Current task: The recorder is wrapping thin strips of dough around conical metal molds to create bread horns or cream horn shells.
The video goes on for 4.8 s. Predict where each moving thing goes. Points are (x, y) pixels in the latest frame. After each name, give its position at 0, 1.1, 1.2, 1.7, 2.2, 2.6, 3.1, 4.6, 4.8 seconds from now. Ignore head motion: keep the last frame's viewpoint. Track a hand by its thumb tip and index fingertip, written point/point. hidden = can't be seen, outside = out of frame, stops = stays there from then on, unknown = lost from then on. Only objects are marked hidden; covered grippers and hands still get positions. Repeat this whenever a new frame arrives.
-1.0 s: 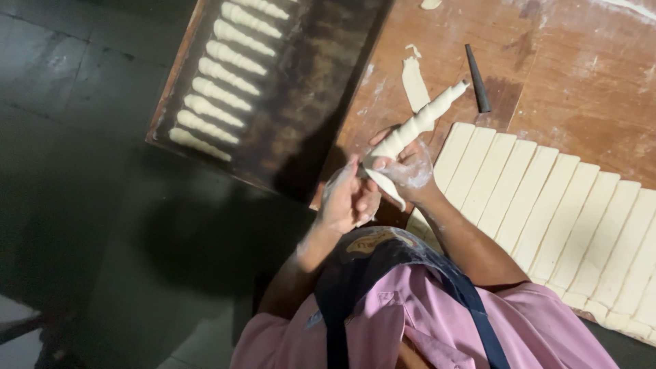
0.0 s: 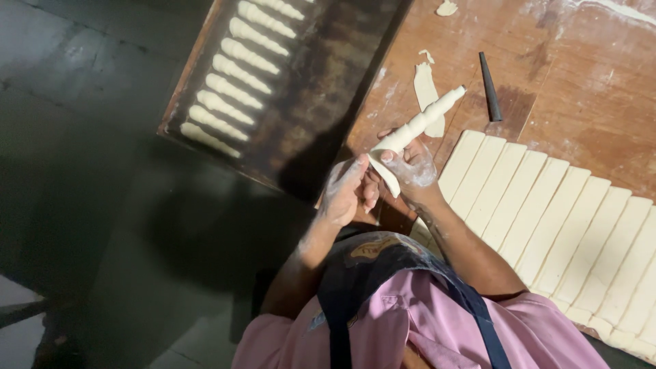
dough-wrapped conical mold: (415, 126) (406, 137) (406, 137) (416, 135) (416, 130) (350, 166) (336, 147) (342, 111) (327, 70)
left hand: (362, 158)/(373, 174) (372, 174)/(361, 156) (370, 175)/(363, 156) (362, 177)/(357, 166) (362, 180)/(384, 180) (384, 195)/(378, 141) (366, 162)/(355, 139) (302, 100)/(293, 92) (293, 67)/(288, 62)
right hand: (384, 152)/(380, 138) (392, 149)/(375, 157) (391, 150)/(376, 159) (392, 178)/(380, 141) (395, 184)/(394, 151) (390, 185)/(386, 161) (392, 175)/(391, 162) (382, 131)/(384, 119) (365, 78)/(368, 66)

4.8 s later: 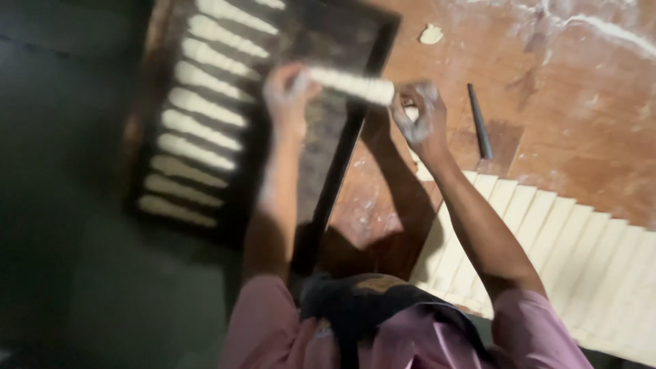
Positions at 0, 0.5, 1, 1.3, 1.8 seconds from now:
dough-wrapped conical mold: (351, 84) (320, 28) (333, 11) stops
left hand: (307, 72)/(301, 63) (281, 22)/(277, 21) (280, 33)/(272, 20) (340, 68)/(337, 63) (377, 154)/(379, 141)
right hand: (397, 103)/(402, 90) (365, 48)/(366, 40) (371, 54)/(377, 36) (544, 118)/(546, 116) (638, 178)/(652, 175)

